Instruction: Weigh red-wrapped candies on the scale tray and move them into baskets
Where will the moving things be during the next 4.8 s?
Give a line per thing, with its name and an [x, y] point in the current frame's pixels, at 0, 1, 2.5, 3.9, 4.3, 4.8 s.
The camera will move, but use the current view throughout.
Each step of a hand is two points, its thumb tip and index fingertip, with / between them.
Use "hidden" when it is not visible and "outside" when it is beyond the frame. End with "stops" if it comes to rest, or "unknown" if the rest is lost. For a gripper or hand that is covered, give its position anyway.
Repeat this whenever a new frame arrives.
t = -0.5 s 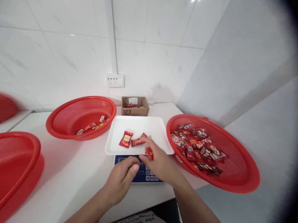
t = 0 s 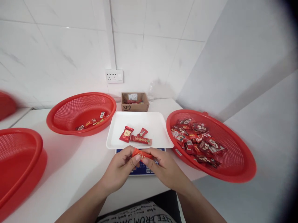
small orange-red candy: [142, 154] [153, 140] stops
shiny red candy packet: hidden hidden hidden [116, 126] [134, 137] [128, 137]
left hand: [140, 154]/[138, 162] [151, 166]/[147, 172] [149, 165]/[146, 171] [111, 121]/[114, 127] [135, 138]/[136, 137] [131, 138]/[133, 130]
right hand: [141, 159]/[137, 156] [177, 131]/[174, 125] [195, 162]/[185, 154] [154, 128]/[152, 124] [144, 145]/[139, 134] [152, 128]/[151, 127]

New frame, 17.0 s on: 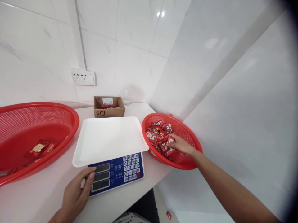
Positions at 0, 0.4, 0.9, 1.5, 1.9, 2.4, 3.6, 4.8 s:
red candy packet with white emblem: [171, 140] [175, 131] [145, 131] [98, 135] stops
red candy packet with white rectangular label: hidden [169, 140] [134, 139] [115, 143] stops
red and white candy with bold characters: hidden hidden hidden hidden hidden hidden [155, 130] [112, 133]
maroon Sweet Sugar packet: hidden hidden hidden hidden hidden hidden [165, 121] [140, 123]
left hand: [92, 174]/[93, 170] [92, 174]/[94, 170] [90, 174]/[95, 171] [88, 174]/[94, 171] [89, 172]/[92, 169] [90, 173]/[93, 170] [92, 173]/[97, 169] [109, 133]/[110, 131]
right hand: [165, 145]/[164, 138] [168, 132]/[170, 127] [138, 131]/[141, 121] [159, 134]/[159, 126] [161, 154]/[160, 145] [160, 156]/[155, 148] [156, 129]/[157, 121] [123, 130]/[128, 120]

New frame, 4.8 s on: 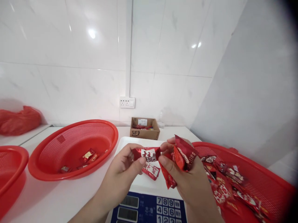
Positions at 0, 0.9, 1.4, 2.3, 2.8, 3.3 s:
red and white candy with bold characters: [148, 154] [148, 162] [146, 166] [148, 170] [149, 168] [155, 163]
maroon Sweet Sugar packet: [185, 151] [185, 160] [191, 168] [182, 174] [180, 169] [195, 161]
orange-red candy packet with gold print: [179, 159] [179, 169] [182, 177] [177, 183] [176, 179] [186, 172]
bright red printed candy packet: [169, 177] [168, 183] [168, 187] [164, 189] [166, 189] [172, 183]
left hand: [145, 154]/[145, 152] [144, 158]/[145, 157] [147, 167]/[146, 158] [150, 172]/[155, 165] [150, 172]/[155, 167] [154, 169]/[156, 164]
right hand: [161, 154]/[167, 143] [160, 159]/[164, 151] [161, 164]/[166, 158] [156, 168]/[161, 161] [156, 167]/[159, 159] [165, 158]/[170, 150]

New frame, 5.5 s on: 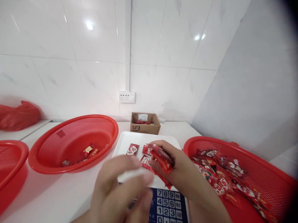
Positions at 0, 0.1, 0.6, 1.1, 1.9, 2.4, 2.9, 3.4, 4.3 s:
maroon Sweet Sugar packet: [162, 155] [159, 162] [145, 154] [143, 155] [149, 167] [151, 156] [143, 157] hidden hidden
orange-red candy packet with gold print: [162, 162] [158, 169] [160, 172] [181, 156] [195, 172] [191, 162] [183, 153] [161, 170] [147, 168]
bright red printed candy packet: [165, 180] [164, 187] [160, 194] [170, 183] [179, 198] [177, 187] [168, 168] [160, 191] [172, 195]
right hand: [152, 160]/[145, 150] [147, 169]/[138, 156] [143, 176]/[137, 148] [162, 150]/[156, 158] [162, 163]/[165, 173] [164, 150]/[164, 164] [163, 143]/[163, 146] [148, 170]/[145, 173] [151, 170]/[156, 177]

